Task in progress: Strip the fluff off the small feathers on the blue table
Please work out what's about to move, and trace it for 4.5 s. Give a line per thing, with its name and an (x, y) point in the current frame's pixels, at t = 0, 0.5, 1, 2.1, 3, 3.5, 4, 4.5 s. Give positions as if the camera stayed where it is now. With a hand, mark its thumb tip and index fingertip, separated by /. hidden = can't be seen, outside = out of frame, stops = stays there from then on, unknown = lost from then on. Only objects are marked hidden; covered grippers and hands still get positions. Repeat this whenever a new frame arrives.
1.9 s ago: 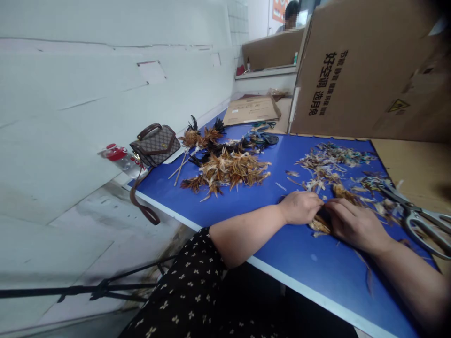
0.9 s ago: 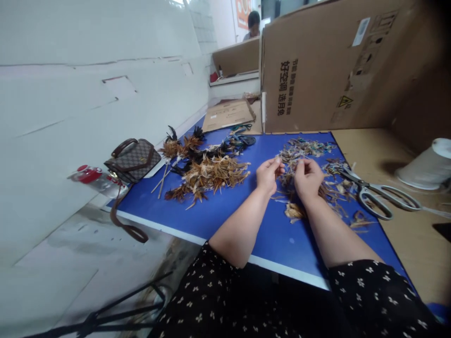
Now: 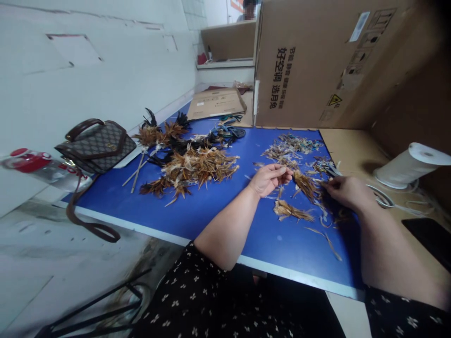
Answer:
small bunch of brown feathers: (289, 172) (291, 171) (291, 172) (296, 172) (299, 176) (301, 177) (297, 176) (289, 171)
left hand: (289, 168)/(287, 171) (292, 170)/(289, 172) (293, 169)/(290, 172) (301, 176)/(297, 175) (300, 172)/(293, 174) (304, 176)/(299, 175) (299, 170)/(294, 171) (291, 167)/(287, 168)
right hand: (321, 185)/(330, 188) (323, 178)/(322, 177) (306, 185)/(308, 185) (307, 177)/(306, 184) (308, 175)/(307, 178) (303, 178)/(299, 181) (301, 181)/(299, 184) (314, 171)/(312, 176)

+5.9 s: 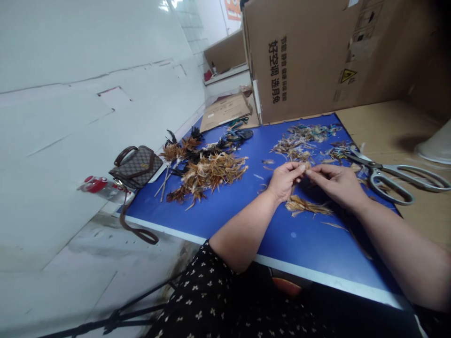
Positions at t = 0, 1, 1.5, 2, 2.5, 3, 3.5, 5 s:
small bunch of brown feathers: (305, 169) (310, 167) (296, 162) (306, 167) (305, 167) (307, 169) (312, 172) (315, 169)
left hand: (308, 165)/(304, 168) (312, 167)/(311, 166) (295, 158)/(294, 158) (305, 164)/(305, 163) (307, 164)/(306, 165) (311, 163)/(306, 169) (316, 172)/(312, 175) (317, 170)/(314, 171)
right hand: (306, 173)/(306, 177) (312, 168)/(317, 179) (320, 161)/(323, 171) unknown

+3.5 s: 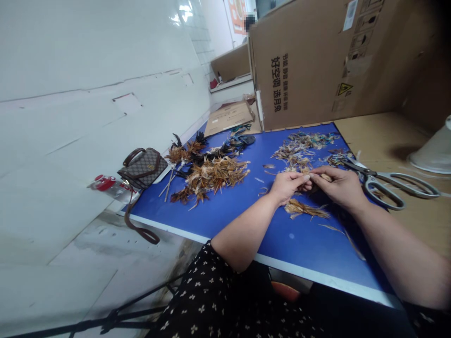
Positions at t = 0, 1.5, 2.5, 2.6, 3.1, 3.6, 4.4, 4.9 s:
left hand: (313, 176)/(310, 180) (314, 175)/(312, 176) (308, 172)/(307, 174) (307, 171)/(306, 172) (307, 171)/(305, 172) (306, 170)/(304, 171) (303, 164)/(300, 169) (307, 169)/(306, 169)
right hand: (311, 175)/(309, 173) (314, 175)/(311, 168) (311, 171)/(312, 175) (309, 173)/(311, 175) (311, 172)/(316, 171) (305, 176)/(312, 172) (312, 170)/(314, 178) (308, 173)/(312, 184)

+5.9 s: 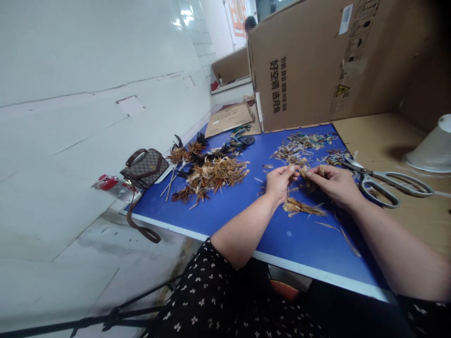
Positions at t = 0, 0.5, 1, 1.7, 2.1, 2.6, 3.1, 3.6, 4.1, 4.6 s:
left hand: (299, 165)/(298, 168) (307, 170)/(304, 172) (301, 166)/(299, 170) (306, 170)/(306, 170) (301, 168)/(300, 170) (301, 166)/(299, 171) (310, 171)/(305, 178) (308, 172)/(303, 179) (308, 170)/(304, 177) (298, 165)/(297, 170)
right hand: (306, 174)/(306, 177) (301, 178)/(305, 180) (310, 171)/(312, 177) (305, 175)/(307, 181) (306, 171)/(309, 183) (303, 174)/(307, 180) (304, 176)/(301, 170) (306, 175)/(302, 171) (304, 176)/(303, 162) (303, 175)/(307, 181)

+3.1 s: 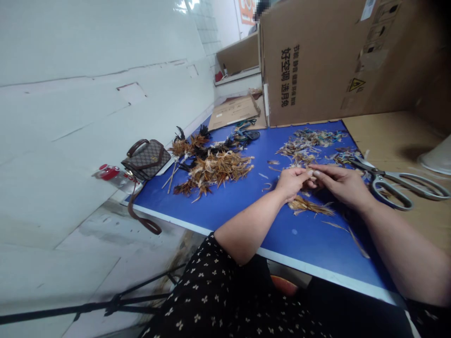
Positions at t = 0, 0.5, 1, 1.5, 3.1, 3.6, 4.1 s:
left hand: (321, 168)/(314, 175) (318, 170)/(312, 177) (318, 168)/(312, 174) (307, 162)/(305, 167) (316, 166)/(310, 172) (313, 165)/(308, 169) (316, 170)/(313, 173)
right hand: (314, 174)/(309, 167) (316, 173)/(311, 169) (313, 174)/(312, 160) (313, 173)/(315, 179) (314, 168)/(316, 178) (309, 173)/(314, 178) (315, 166)/(318, 172)

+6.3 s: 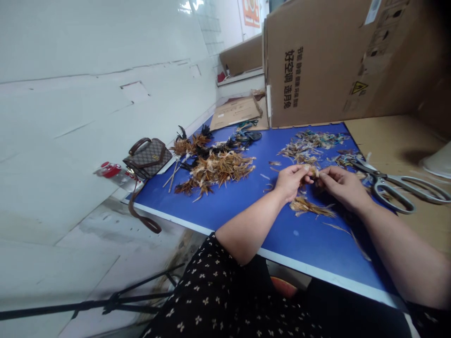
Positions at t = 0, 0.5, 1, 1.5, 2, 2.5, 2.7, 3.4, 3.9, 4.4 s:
small bunch of brown feathers: (313, 172) (314, 173) (313, 172) (311, 171) (303, 167) (302, 167) (305, 172) (308, 187) stops
left hand: (314, 165)/(311, 169) (318, 170)/(316, 171) (314, 166)/(312, 169) (311, 166)/(309, 169) (302, 159)/(303, 164) (296, 158)/(297, 161) (306, 161)/(305, 166) (326, 177)/(318, 183) (323, 174)/(316, 181) (329, 181)/(320, 187)
right hand: (316, 173)/(320, 182) (317, 173)/(321, 181) (317, 173)/(319, 181) (313, 175)/(316, 185) (324, 170)/(321, 166) (314, 176)/(313, 179) (326, 171)/(323, 165) (318, 175)/(314, 171) (315, 179)/(309, 176) (322, 177)/(321, 180)

